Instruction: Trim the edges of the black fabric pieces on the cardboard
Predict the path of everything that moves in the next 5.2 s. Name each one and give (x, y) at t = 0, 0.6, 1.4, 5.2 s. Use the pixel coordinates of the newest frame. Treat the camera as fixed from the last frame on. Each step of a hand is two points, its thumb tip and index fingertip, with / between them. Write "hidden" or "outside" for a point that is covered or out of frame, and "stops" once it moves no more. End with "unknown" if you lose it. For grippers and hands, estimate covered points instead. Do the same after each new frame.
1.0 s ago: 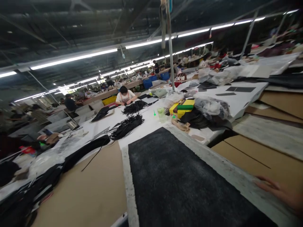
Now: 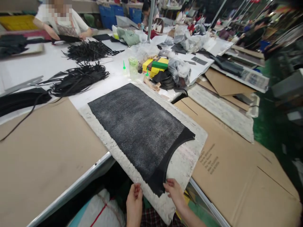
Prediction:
gray board covered with layered black fabric: (140, 132) (144, 128) stops
left hand: (143, 187)/(141, 187) (150, 189)/(153, 186) (151, 194)/(154, 183) unknown
right hand: (166, 183)/(167, 181) (165, 179)/(166, 181) (168, 174)/(166, 173) unknown

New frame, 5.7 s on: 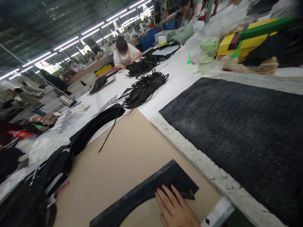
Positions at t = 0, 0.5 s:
black fabric piece with arched cutout: (140, 192) (129, 203)
right hand: (160, 208)/(157, 194) (157, 221)/(145, 206)

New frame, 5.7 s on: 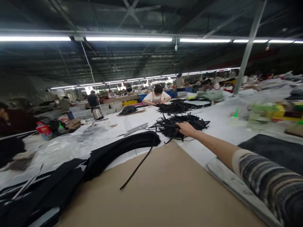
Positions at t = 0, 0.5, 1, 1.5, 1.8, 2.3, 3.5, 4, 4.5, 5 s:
small bundle of thin black fabric strips: (179, 128) (175, 136) (179, 149) (173, 151) (175, 152) (185, 153) (140, 179) (129, 191) (115, 205) outside
right hand: (175, 129)/(176, 128) (171, 142)/(168, 140) (181, 166)/(171, 154) (184, 140)/(175, 131) (185, 136)/(177, 132) (185, 137)/(179, 130) unknown

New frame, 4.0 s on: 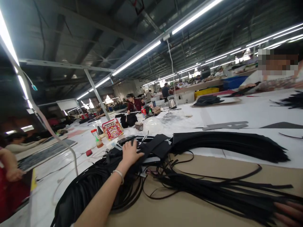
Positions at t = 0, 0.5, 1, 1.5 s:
small bundle of thin black fabric strips: (231, 191) (213, 192) (200, 197) (211, 218)
long thin dark trimming blade: hidden hidden (155, 131) outside
left hand: (145, 153)/(139, 141) (134, 146)/(131, 145) (148, 136)/(151, 132) (215, 222)/(215, 213)

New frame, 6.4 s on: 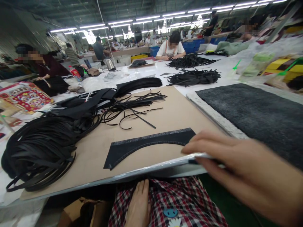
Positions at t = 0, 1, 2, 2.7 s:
long thin dark trimming blade: (185, 160) (178, 173) (179, 173) (179, 175)
left hand: (143, 204)/(146, 182) (144, 202)/(151, 193) unknown
right hand: (190, 165)/(182, 171) (168, 175)/(168, 178) (169, 176)/(166, 178) (171, 182)/(167, 180)

